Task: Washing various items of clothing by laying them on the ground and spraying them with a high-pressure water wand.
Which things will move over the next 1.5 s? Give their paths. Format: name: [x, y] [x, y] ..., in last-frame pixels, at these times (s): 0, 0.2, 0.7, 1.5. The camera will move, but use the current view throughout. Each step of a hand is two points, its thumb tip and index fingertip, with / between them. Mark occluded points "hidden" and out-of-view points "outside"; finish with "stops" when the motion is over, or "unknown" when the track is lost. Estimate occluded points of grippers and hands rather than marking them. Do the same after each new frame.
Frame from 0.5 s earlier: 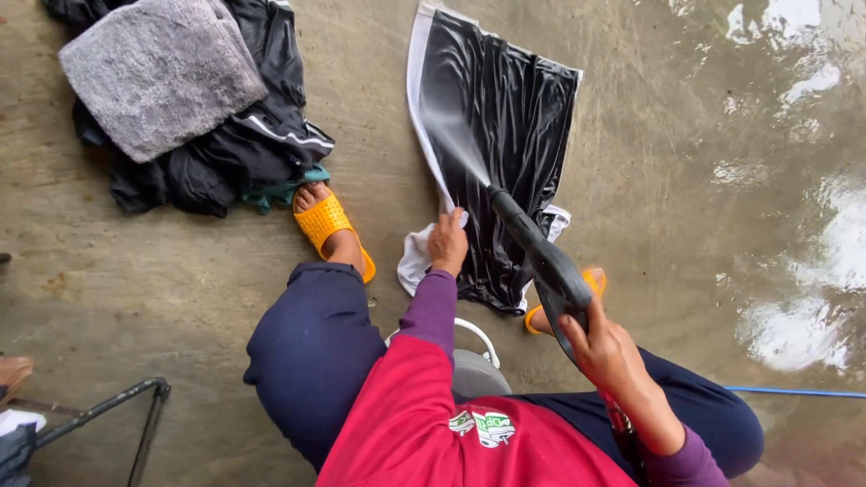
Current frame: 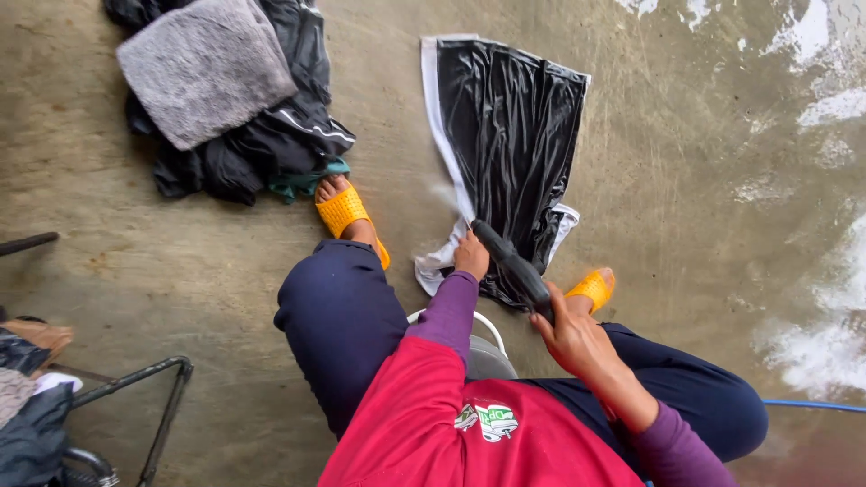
black pressure washer wand: [518, 272] [511, 231] [537, 231] [574, 276]
black shorts with white stripes: [503, 162] [509, 170] [509, 169] [501, 207]
left hand: [479, 248]/[474, 243] [478, 255]/[476, 259] [475, 253]/[476, 251] [414, 219]/[429, 216]
right hand: [534, 316]/[545, 289] [522, 275]/[531, 248] [542, 274]/[553, 245] [561, 303]/[581, 271]

